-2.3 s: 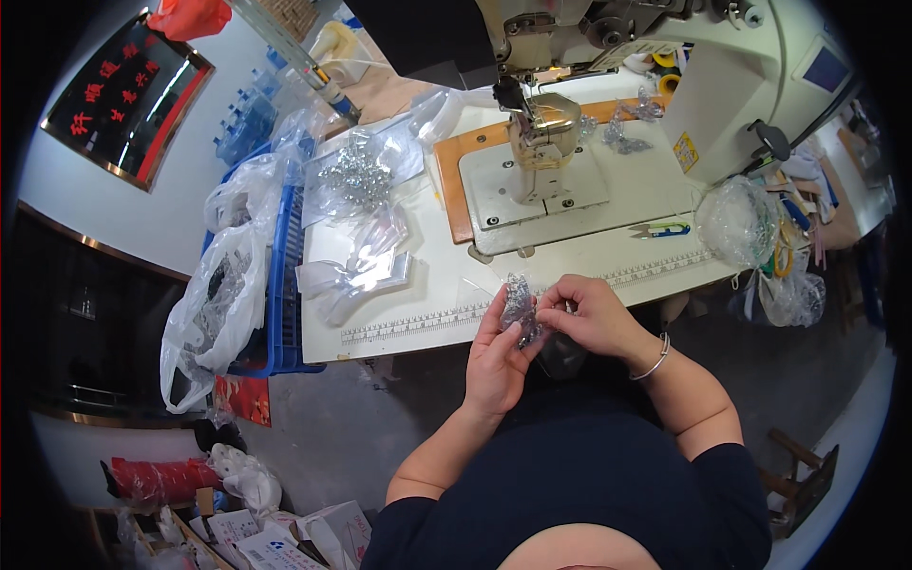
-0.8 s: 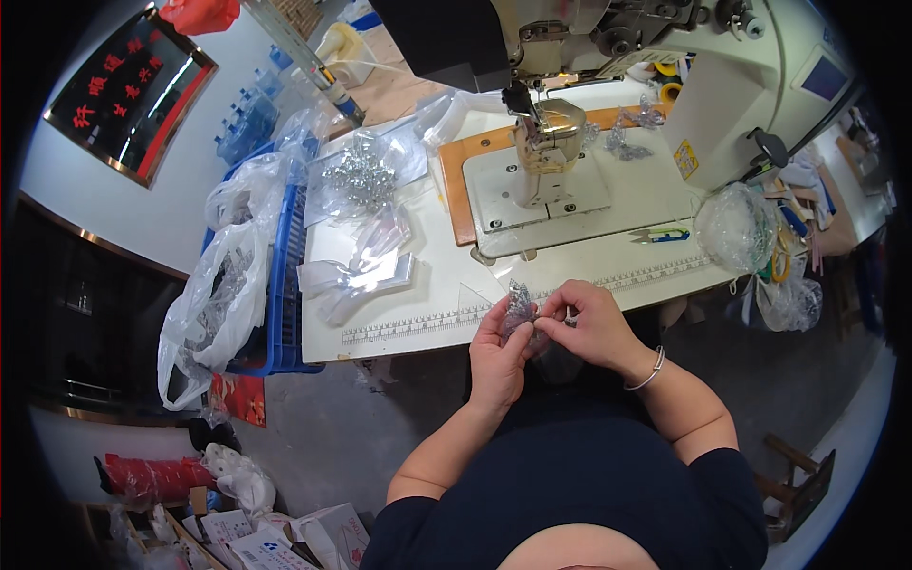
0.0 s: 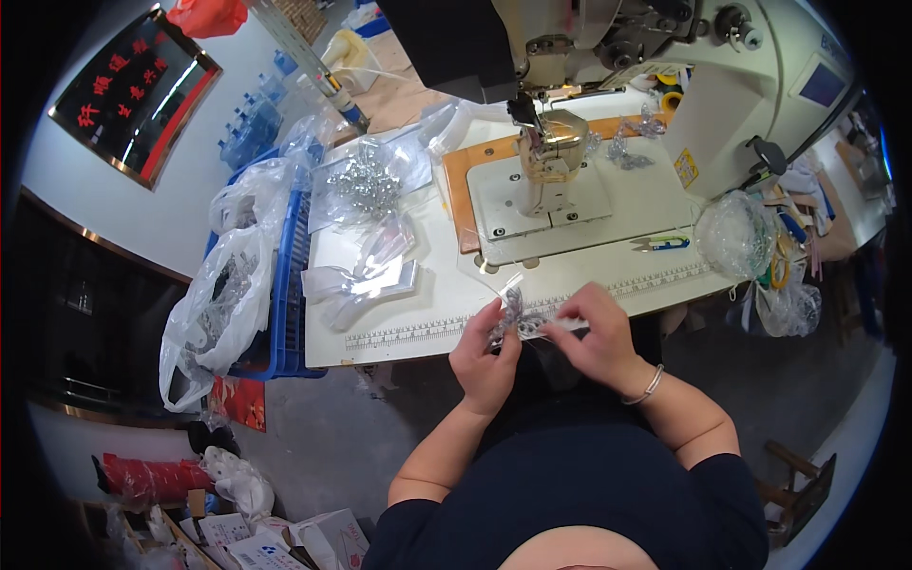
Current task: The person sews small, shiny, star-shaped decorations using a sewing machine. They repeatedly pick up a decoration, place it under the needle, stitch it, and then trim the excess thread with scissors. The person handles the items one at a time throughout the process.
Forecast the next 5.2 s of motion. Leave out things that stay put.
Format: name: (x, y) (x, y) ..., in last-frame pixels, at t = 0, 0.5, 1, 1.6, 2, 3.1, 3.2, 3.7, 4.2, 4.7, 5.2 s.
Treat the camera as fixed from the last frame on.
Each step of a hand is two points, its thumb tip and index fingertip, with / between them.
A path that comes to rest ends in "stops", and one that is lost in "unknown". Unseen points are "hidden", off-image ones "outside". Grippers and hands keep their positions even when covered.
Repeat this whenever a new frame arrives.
shiny rhinestone decoration on clear plastic strip: (519, 319) (557, 301) (557, 312) (555, 297) (551, 301) (552, 304) (552, 310) (548, 315) (552, 314) (550, 325) (558, 317)
left hand: (516, 327)/(501, 303) (553, 347)/(549, 309) (523, 353)/(543, 297) (550, 310)/(538, 291) (548, 313)/(532, 288) (540, 318)/(529, 297) (539, 324)/(530, 304) (537, 329)/(530, 307) (547, 324)/(538, 305) (501, 360)/(532, 312) (550, 324)/(547, 308)
right hand: (542, 344)/(556, 319) (568, 320)/(553, 312) (580, 313)/(570, 309) (568, 303)/(561, 302) (565, 308)/(558, 300) (569, 310)/(575, 291) (572, 310)/(575, 293) (567, 331)/(563, 317) (570, 320)/(570, 309) stops

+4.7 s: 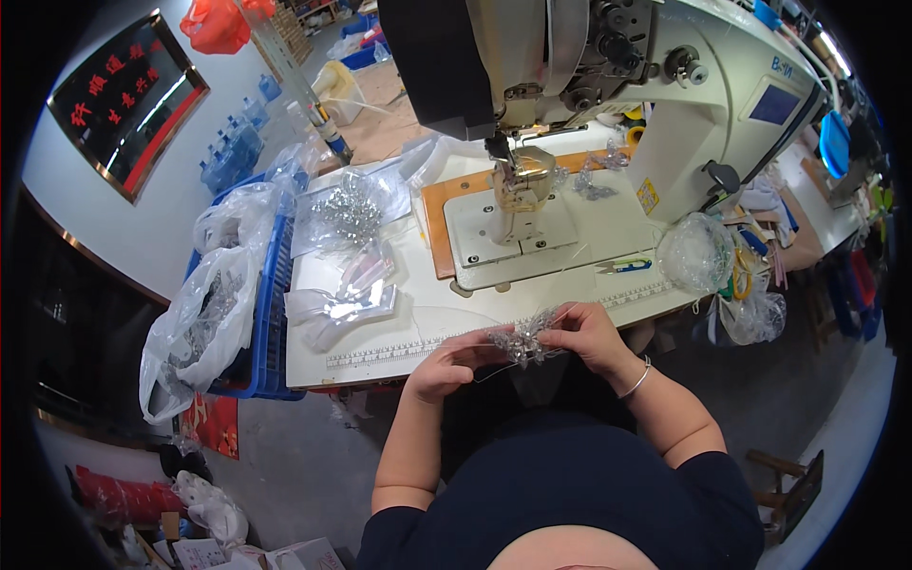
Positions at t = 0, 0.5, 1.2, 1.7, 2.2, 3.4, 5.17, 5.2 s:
shiny rhinestone decoration on clear plastic strip: (523, 341) (529, 335) (527, 333) (522, 334) (533, 339) (532, 336) (523, 294) (523, 292)
left hand: (479, 373)/(506, 329) (522, 342)/(519, 328) (517, 344)/(516, 328) (516, 345)/(512, 334) (511, 364)/(528, 357) (508, 361)/(518, 352) (498, 377)/(526, 270) (502, 385)/(522, 269)
right hand: (544, 337)/(546, 331) (546, 331)/(545, 327) (544, 331)/(550, 324) (558, 343)/(568, 313) (551, 374)/(547, 332) (572, 332)/(546, 330) (539, 294)/(535, 291) (538, 293)/(535, 290)

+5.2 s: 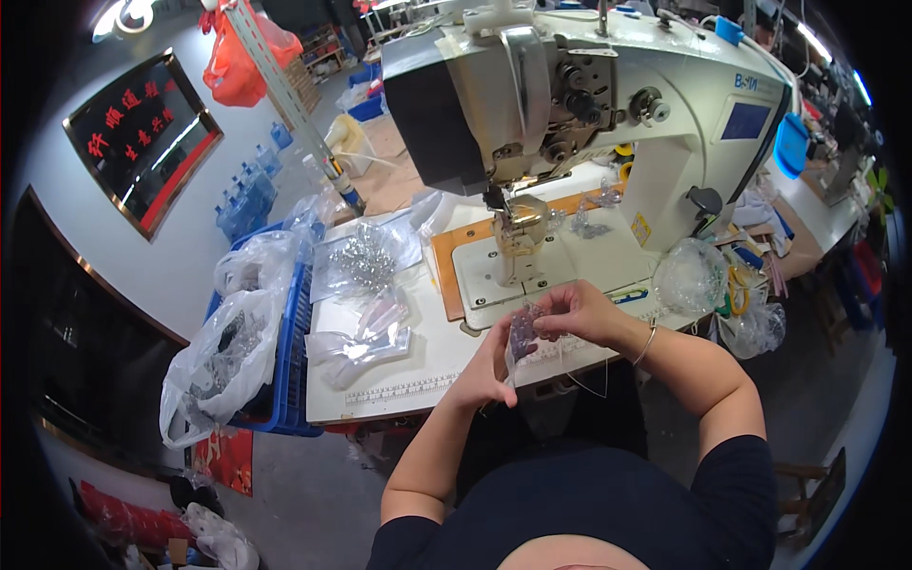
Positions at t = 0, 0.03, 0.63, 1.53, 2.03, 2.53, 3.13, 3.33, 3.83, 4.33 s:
shiny rhinestone decoration on clear plastic strip: (524, 329) (525, 327) (512, 327) (516, 236) (518, 232) (515, 224) (506, 225) (507, 226) (501, 233) (507, 342)
left hand: (502, 402)/(527, 307) (507, 409)/(524, 307) (512, 337)/(513, 319) (504, 230)/(507, 229) (499, 222)/(498, 222) (496, 218)/(490, 215) (491, 220)/(487, 213) (493, 221)/(491, 211) (485, 243)/(490, 237) (501, 355)/(504, 328)
right hand: (539, 328)/(536, 326) (538, 327)/(536, 325) (528, 325)/(530, 325) (530, 222)/(536, 222) (529, 211)/(548, 214) (522, 205)/(531, 211) (518, 207)/(519, 200) (518, 211)/(520, 201) (553, 215)/(547, 215) (633, 297)/(630, 285)

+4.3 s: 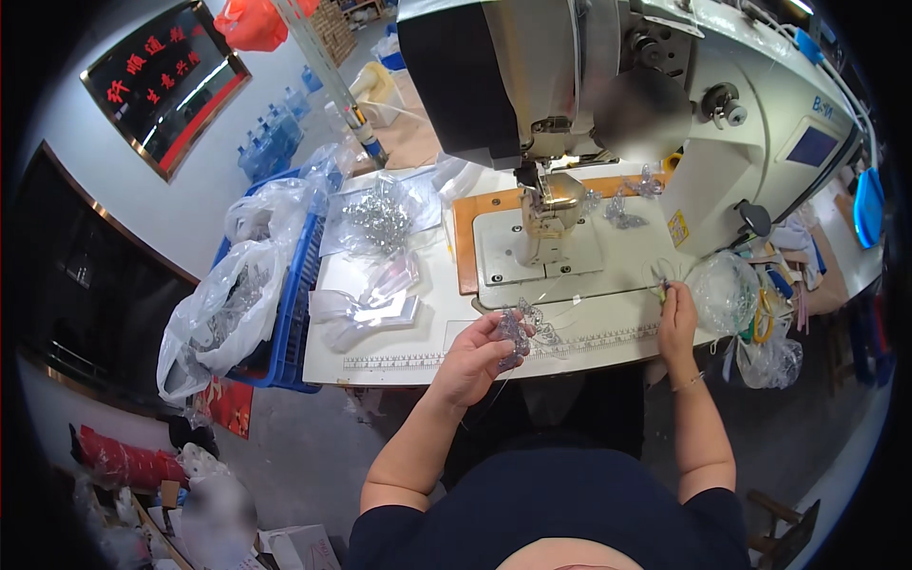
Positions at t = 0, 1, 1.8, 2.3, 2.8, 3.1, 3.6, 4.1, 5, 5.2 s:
shiny rhinestone decoration on clear plastic strip: (519, 331) (543, 341) (550, 343) (540, 363) (543, 343) (544, 330) (540, 332) (534, 336) (536, 335) (548, 353)
blue and yellow thread snips: (664, 286) (590, 357) (601, 343) (612, 343) (611, 331) (610, 322) (603, 323) (601, 323) (591, 333) (600, 330)
left hand: (510, 345)/(517, 314) (524, 372)/(545, 364) (533, 373)/(552, 369) (522, 361)/(491, 325) (522, 364)/(524, 323) (530, 333)/(522, 308) (524, 338)/(515, 313) (514, 348)/(514, 311) (532, 347)/(519, 326) (532, 378)/(534, 378)
right hand: (658, 301)/(657, 288) (593, 369)/(597, 348) (594, 352)/(606, 326) (572, 367)/(569, 367) (575, 347)/(574, 348) (573, 330)/(574, 324) (561, 336)/(569, 330) (563, 329)/(565, 324) (559, 338)/(564, 328) (572, 359)/(569, 343)

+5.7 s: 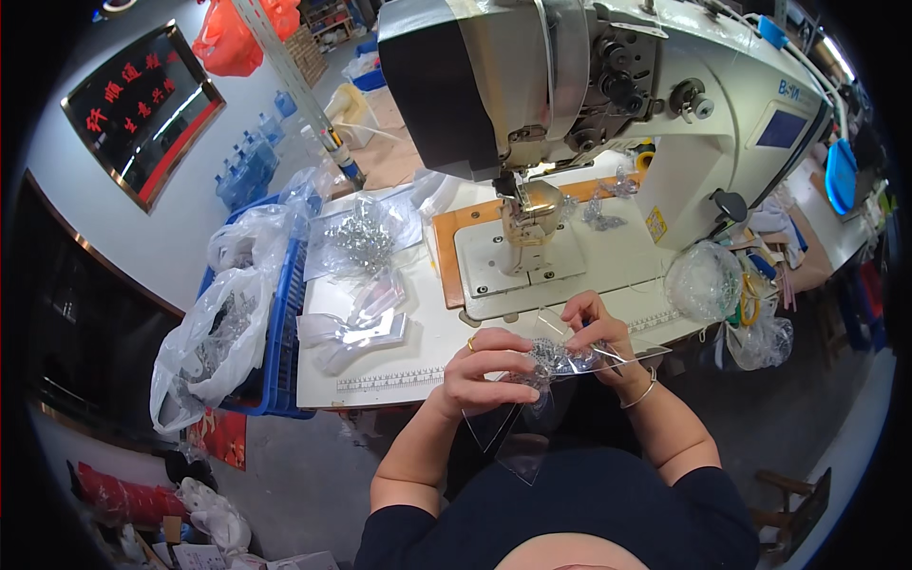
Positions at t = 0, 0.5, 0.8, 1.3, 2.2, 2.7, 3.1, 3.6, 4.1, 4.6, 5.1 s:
shiny rhinestone decoration on clear plastic strip: (549, 361) (501, 328) (521, 361) (523, 369) (522, 319) (530, 353) (544, 330) (541, 315) (531, 262) (522, 217) (518, 215)
blue and yellow thread snips: (608, 315) (628, 304) (574, 315) (574, 322) (575, 332) (582, 315) (609, 291) (599, 285) (595, 222) (581, 181) hidden
left hand: (529, 381)/(535, 390) (498, 338)/(500, 310) (516, 370)/(520, 330) (519, 372)/(520, 332) (509, 338)/(515, 331) (512, 342)/(517, 331) (512, 301)/(559, 297) (514, 351)/(525, 286) (517, 255)/(508, 237) (501, 210)/(499, 204) (496, 198)/(501, 194)
right hand: (576, 363)/(568, 347) (593, 311)/(588, 313) (546, 337)/(538, 313) (540, 366)/(540, 358) (542, 354)/(539, 309) (543, 328)/(548, 323) (568, 315)/(572, 306) (565, 299)/(571, 291) (554, 244)/(564, 239) (540, 202)/(549, 199) (532, 197)/(538, 198)

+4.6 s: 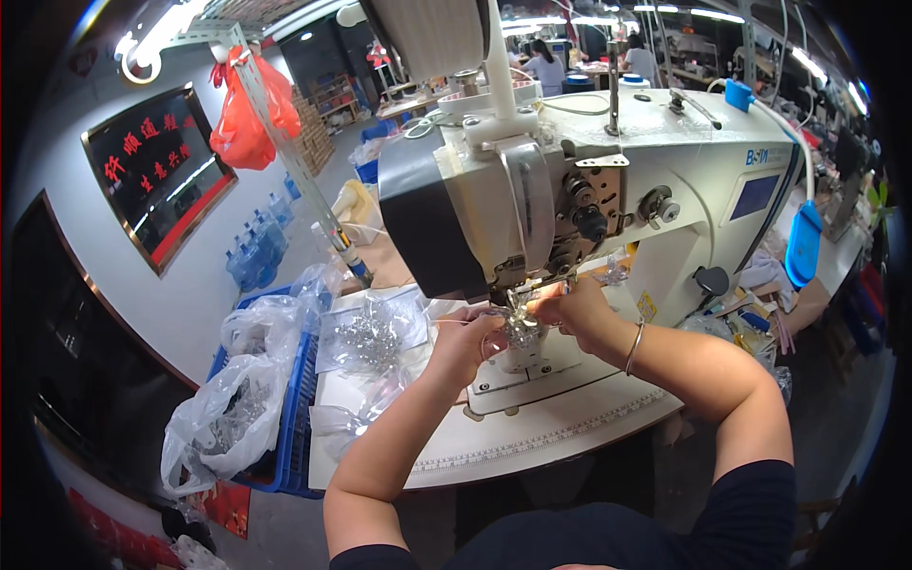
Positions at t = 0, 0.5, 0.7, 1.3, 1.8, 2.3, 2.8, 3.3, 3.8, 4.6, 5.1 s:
shiny rhinestone decoration on clear plastic strip: (516, 322) (513, 319) (514, 319) (512, 318) (510, 320) (509, 318) (508, 324) (513, 319) (512, 316) (501, 303) hidden
blue and yellow thread snips: (569, 284) hidden hidden hidden hidden hidden (590, 300) (586, 295) (582, 289) hidden hidden
left hand: (497, 317)/(495, 311) (492, 306)/(497, 301) (493, 305)/(496, 294) (489, 313)/(489, 299) (491, 312)/(492, 299) (489, 307)/(493, 293) (487, 323)/(487, 312) (484, 299)/(484, 289) (488, 308)/(489, 299) (476, 262)/(484, 264) (425, 276)/(429, 272)
right hand: (532, 307)/(540, 304) (525, 301)/(531, 301) (525, 296)/(527, 293) (526, 299)/(532, 300) (529, 303)/(531, 296) (527, 293)/(533, 294) (560, 310)/(556, 314) (549, 323)/(538, 306) (551, 297)/(571, 283) (526, 258)/(523, 261) (558, 270)/(555, 284)

